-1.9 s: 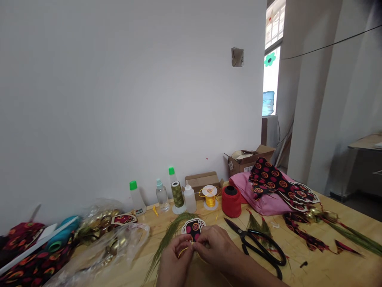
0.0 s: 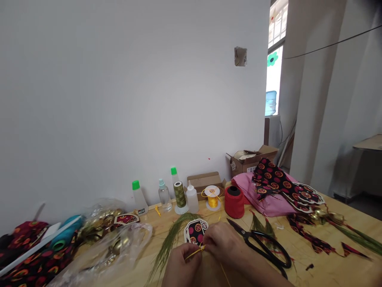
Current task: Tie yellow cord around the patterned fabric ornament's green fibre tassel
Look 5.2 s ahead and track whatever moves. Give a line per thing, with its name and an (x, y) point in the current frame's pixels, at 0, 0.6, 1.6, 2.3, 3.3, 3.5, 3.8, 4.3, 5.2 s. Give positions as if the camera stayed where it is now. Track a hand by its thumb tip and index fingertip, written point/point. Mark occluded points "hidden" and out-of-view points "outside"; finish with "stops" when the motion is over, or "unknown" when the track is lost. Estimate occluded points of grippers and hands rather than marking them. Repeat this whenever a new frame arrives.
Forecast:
length of yellow cord: (201, 248) (202, 242) (202, 241) (202, 242) (204, 241) (202, 240) (203, 247) (202, 240) (203, 244)
left hand: (202, 253)/(205, 253) (201, 245)/(203, 251) (199, 241)/(201, 242) (202, 241)/(204, 247) (200, 245)/(204, 245) (201, 245)/(204, 244) (204, 248)/(209, 252) (204, 250)/(202, 248) (202, 251)/(206, 259)
right hand: (209, 245)/(204, 247) (210, 236)/(207, 239) (205, 230)/(203, 233) (200, 223)/(203, 227) (202, 223)/(206, 225) (202, 223)/(205, 226) (198, 225)/(203, 229) (200, 223)/(204, 226) (198, 226)/(202, 227)

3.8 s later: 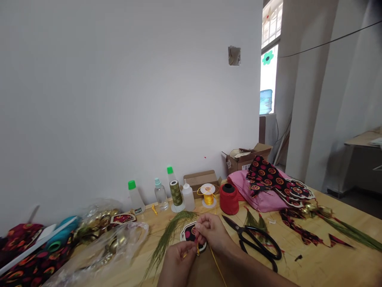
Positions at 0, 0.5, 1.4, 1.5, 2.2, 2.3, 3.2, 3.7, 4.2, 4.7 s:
length of yellow cord: (198, 243) (198, 236) (198, 240) (198, 240) (199, 233) (200, 234) (196, 239) (198, 234) (187, 240) (189, 243)
left hand: (199, 244)/(204, 247) (199, 246)/(198, 244) (198, 247)/(202, 255) (198, 246)/(202, 254) (199, 242)/(202, 242) (200, 242)/(203, 244) (190, 244)/(192, 248) (193, 239)/(198, 241) (189, 240)/(194, 253) (190, 240)/(192, 248)
right hand: (193, 222)/(199, 226) (195, 220)/(199, 223) (193, 223)/(198, 224) (194, 223)/(199, 224) (196, 218)/(200, 221) (196, 219)/(200, 222) (196, 229)/(206, 237) (198, 233)/(189, 231) (187, 248)/(176, 252) (194, 246)/(187, 251)

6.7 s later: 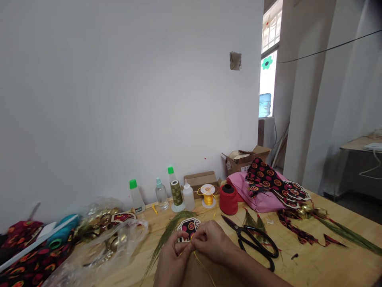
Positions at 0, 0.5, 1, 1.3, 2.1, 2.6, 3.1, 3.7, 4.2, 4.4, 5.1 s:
length of yellow cord: (193, 246) (192, 242) (194, 241) (195, 243) (199, 219) (199, 217) (201, 215) (204, 216) stops
right hand: (195, 242)/(194, 250) (192, 239)/(194, 245) (198, 239)/(201, 233) (199, 251)/(199, 242) (202, 210)/(202, 219) (202, 209)/(199, 216) (204, 206)/(201, 212) (207, 205)/(207, 209) (204, 208)/(203, 212) (205, 208)/(206, 212) (207, 208)/(206, 211)

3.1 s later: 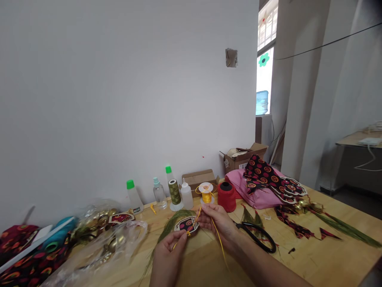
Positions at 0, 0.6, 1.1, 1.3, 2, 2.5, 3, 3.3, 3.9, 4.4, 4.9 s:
patterned fabric ornament with green tassel: (187, 227) (190, 230) (190, 233) (191, 234) (191, 234) (191, 234) (191, 234) (188, 232) stops
length of yellow cord: (199, 214) (202, 214) (201, 217) (203, 216) (203, 216) (205, 216) (205, 219) (198, 233) (200, 232) (204, 222) (197, 228)
left hand: (189, 233)/(188, 232) (191, 236)/(193, 235) (196, 239)/(198, 237) (197, 240)/(200, 240) (194, 241)/(196, 245) (194, 242)/(196, 247) (195, 243)/(196, 249) (194, 242)/(196, 249) (196, 243)/(199, 242) (188, 239)/(189, 242) (190, 240)/(189, 245)
right hand: (202, 205)/(199, 210) (205, 204)/(205, 207) (202, 206)/(201, 211) (203, 206)/(204, 210) (204, 206)/(204, 209) (205, 205)/(204, 209) (205, 207)/(211, 217) (194, 240)/(196, 243) (200, 235)/(197, 239) (206, 218)/(204, 222) (203, 234)/(186, 226)

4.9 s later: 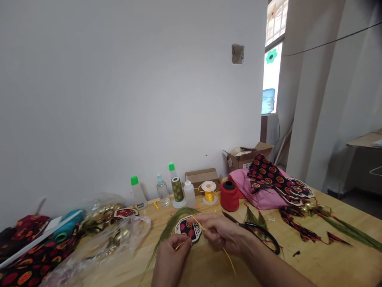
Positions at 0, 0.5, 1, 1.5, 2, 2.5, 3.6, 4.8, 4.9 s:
patterned fabric ornament with green tassel: (189, 229) (191, 229) (189, 226) (188, 227) (190, 228) (190, 228) (190, 230) (197, 236) (197, 236)
length of yellow cord: (200, 226) (193, 239) (191, 237) (191, 238) (204, 240) (200, 234) (201, 219) (205, 234) (204, 234)
left hand: (192, 237)/(192, 242) (196, 239)/(196, 249) (193, 237)/(193, 237) (196, 239)/(191, 229) (194, 239)/(190, 232) (198, 240)/(196, 240) (196, 235)/(197, 238) (203, 243)/(205, 240) (203, 243)/(204, 240)
right hand: (205, 232)/(189, 223) (196, 245)/(188, 243) (196, 240)/(193, 239) (192, 238)/(190, 240) (242, 196)/(229, 226) (206, 228)/(201, 228) (203, 207)/(204, 210) (204, 211)/(207, 216) (203, 210)/(206, 216)

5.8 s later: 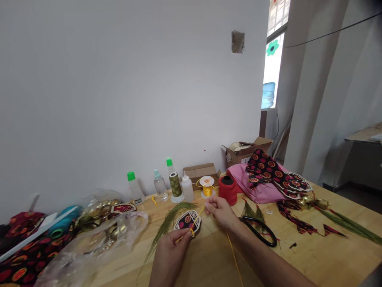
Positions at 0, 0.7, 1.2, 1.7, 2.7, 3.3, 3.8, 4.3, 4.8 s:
length of yellow cord: (201, 212) (201, 211) (203, 221) (204, 228) (190, 232) (191, 235) (196, 235) (197, 229) (199, 216)
left hand: (192, 230)/(195, 231) (193, 234)/(198, 234) (194, 234)/(196, 237) (191, 233)/(192, 241) (192, 230)/(191, 235) (194, 233)/(189, 224) (192, 234)/(190, 229) (193, 233)/(194, 234) (193, 232)/(194, 233)
right hand: (203, 204)/(206, 205) (207, 202)/(205, 204) (210, 212)/(211, 218) (206, 222)/(214, 234) (193, 233)/(191, 235) (189, 231)/(188, 233) (226, 202)/(230, 229) (202, 224)/(205, 233) (200, 205)/(200, 213)

